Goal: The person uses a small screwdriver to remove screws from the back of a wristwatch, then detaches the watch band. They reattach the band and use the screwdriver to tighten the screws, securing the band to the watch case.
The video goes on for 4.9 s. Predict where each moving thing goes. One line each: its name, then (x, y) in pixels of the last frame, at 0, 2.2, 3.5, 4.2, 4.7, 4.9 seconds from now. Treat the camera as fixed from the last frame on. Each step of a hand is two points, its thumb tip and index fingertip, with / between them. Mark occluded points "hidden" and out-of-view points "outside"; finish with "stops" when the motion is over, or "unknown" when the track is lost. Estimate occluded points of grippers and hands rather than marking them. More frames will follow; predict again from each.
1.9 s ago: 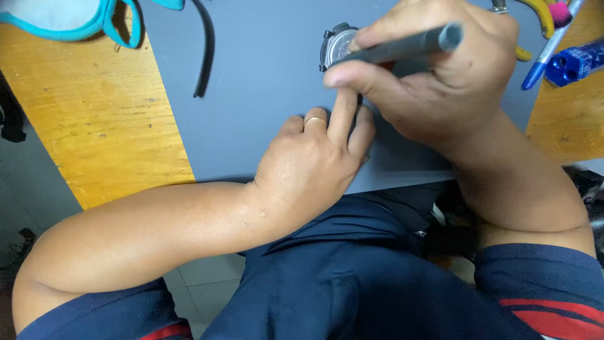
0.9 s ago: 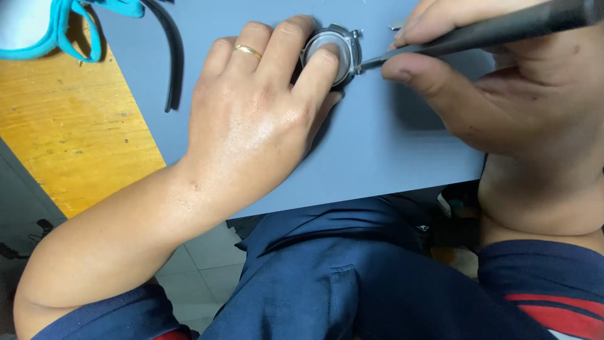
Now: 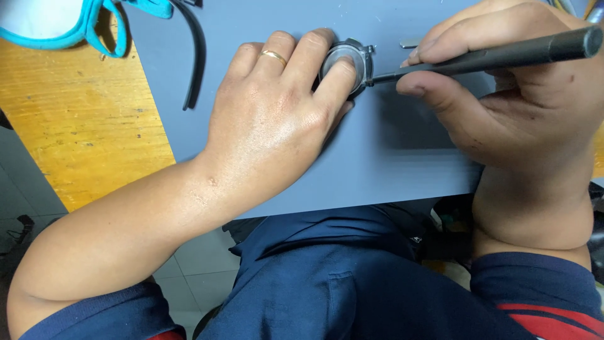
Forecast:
black and green watch case: (345, 68) (350, 77) (342, 51) (306, 4) outside outside
dark gray precision screwdriver: (481, 60) (530, 14) (403, 106) (403, 106) (412, 79) outside
metal tweezers: (411, 44) (411, 44) (439, 45) (424, 67) stops
left hand: (340, 81)/(337, 66) (360, 98)/(358, 35) (344, 49)/(366, 7) (331, 4)/outside outside outside
right hand: (398, 74)/(432, 52) (471, 24)/(500, 27) (469, 59)/(474, 33) (445, 80)/(464, 55) (419, 106)/(406, 66) outside

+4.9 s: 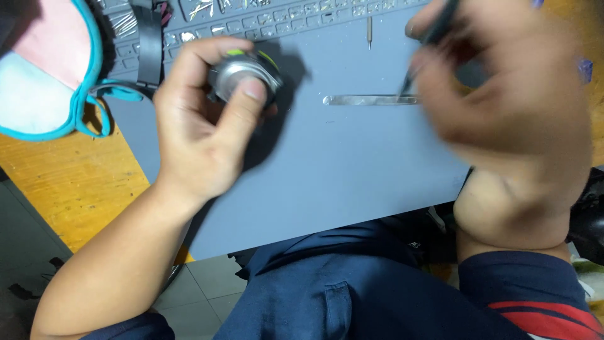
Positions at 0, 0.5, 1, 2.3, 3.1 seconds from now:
black and green watch case: (243, 79) (262, 71) (256, 66) (244, 67) (244, 67)
dark gray precision screwdriver: (431, 40) outside outside (356, 88) (382, 77)
left hand: (261, 85)/(251, 52) (260, 71)/(254, 27) (259, 74)/(242, 25) (253, 105)/(264, 119) (273, 140)/(262, 137)
right hand: (427, 50)/(431, 48) outside outside (422, 107)/(423, 68) (444, 86)/(452, 49)

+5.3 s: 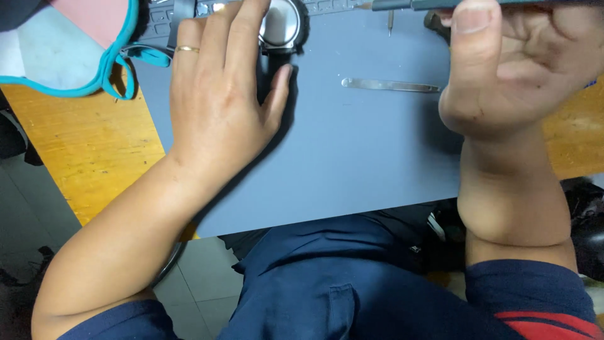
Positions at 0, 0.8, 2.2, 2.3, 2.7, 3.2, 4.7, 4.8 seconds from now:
black and green watch case: (278, 23) (302, 97) (309, 99) stops
dark gray precision screwdriver: (444, 3) (384, 76) (373, 76) (376, 78) (396, 90) (394, 77) (382, 72) (382, 74)
left hand: (282, 62)/outside (293, 126)/(292, 43) (309, 125)/(295, 65) (309, 125)/(295, 65) (311, 124)/(299, 65) (312, 120)/(301, 66) (313, 127)/(298, 66) (313, 127)/(298, 66)
right hand: outside/(471, 12) (400, 104)/(410, 73) (355, 94)/(367, 71) (356, 98)/(367, 74) (353, 102)/(391, 98) (340, 121)/(401, 108) (350, 94)/(372, 62) (349, 95)/(372, 62)

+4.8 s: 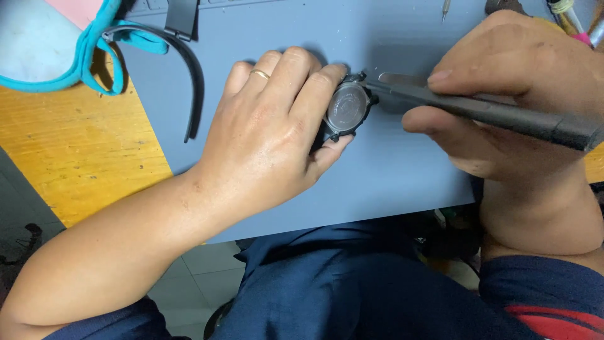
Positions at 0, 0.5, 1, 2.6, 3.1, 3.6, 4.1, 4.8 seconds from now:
black and green watch case: (347, 107) (352, 109) (339, 135) (335, 108) (360, 102) (376, 133) (379, 146) (374, 167)
dark gray precision screwdriver: (483, 110) (487, 106) (593, 99) (531, 207) stops
small metal watch button: hidden hidden hidden hidden (430, 115) (425, 118) (417, 123) (415, 133)
left hand: (345, 139)/(337, 68) (349, 140)/(341, 72) (348, 145)/(281, 110) (327, 83)/(350, 32) (341, 114)/(347, 28) (357, 141)/(369, 57) (361, 147)/(377, 73) (365, 160)/(388, 98)
right hand: (404, 113)/(440, 73) (402, 118)/(454, 103) outside/(570, 102) (485, 37)/(473, 44) (426, 114)/(428, 88) (435, 120)/(434, 103) (429, 128)/(426, 105) (416, 137)/(418, 108)

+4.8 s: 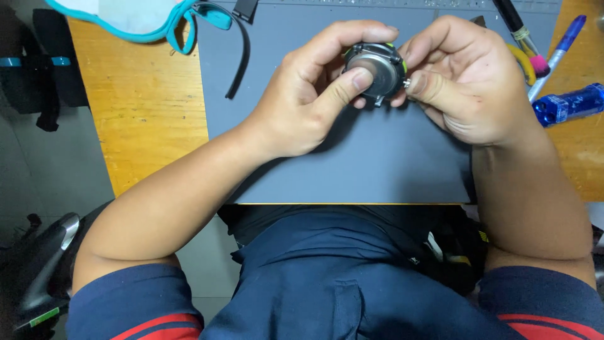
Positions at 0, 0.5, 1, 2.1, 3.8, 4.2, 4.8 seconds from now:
black and green watch case: (376, 73) (379, 59) (340, 90) (347, 80) stops
metal tweezers: (428, 85) (428, 85) (428, 85) (428, 85) hidden outside (474, 32)
long black watch strap: (245, 42) (245, 42) (238, 21) outside (342, 32) (354, 47) (364, 59)
left hand: (370, 74)/(388, 35) (373, 76)/(378, 43) (264, 8)/outside (245, 19)/outside (345, 38)/(349, 9) (358, 58)/(362, 53) (364, 64)/(377, 62)
right hand: (408, 84)/(410, 64) (397, 74)/(401, 31) (368, 92)/(351, 86) (482, 22)/(494, 34) unknown

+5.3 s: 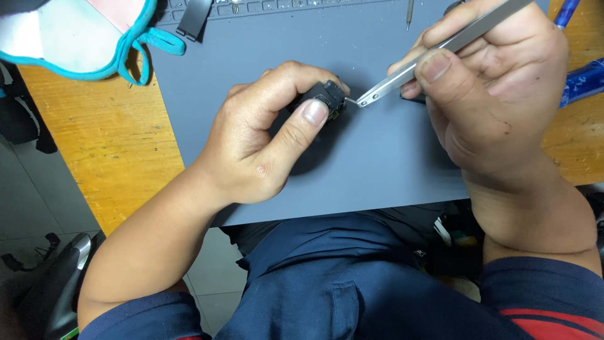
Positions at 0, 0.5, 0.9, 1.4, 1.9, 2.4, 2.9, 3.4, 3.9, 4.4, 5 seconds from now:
black and green watch case: (322, 94) (322, 94) (322, 94) (322, 94) (322, 94) (322, 94) (322, 94) (323, 99) (325, 71) (302, 64) (306, 96)
metal tweezers: (444, 49) (440, 54) (512, 58) (401, 176) (416, 78) (374, 83) stops
long black watch strap: (321, 99) (328, 103) (319, 118) (318, 156) (315, 135) (345, 110) (347, 102) (417, 48) (416, 58) (393, 69) (360, 109)
left hand: (320, 104)/(342, 94) (326, 112)/(346, 102) (316, 125)/(331, 122) (322, 161)/(336, 165) (312, 141)/(324, 135) (343, 135)/(350, 110) (341, 126)/(347, 131) (317, 137)/(338, 70) (313, 85)/(336, 67) (309, 83)/(316, 24) (317, 105)/(302, 67)
right hand: (423, 51)/(425, 35) (416, 54)/(420, 42) (496, 58)/(487, 47) (354, 176)/(343, 140) (407, 78)/(405, 73) (368, 155)/(383, 76) (359, 112)/(359, 67) (435, 42)/(416, 14) (435, 61)/(425, 27) (409, 68)/(401, 35) (367, 120)/(376, 84)

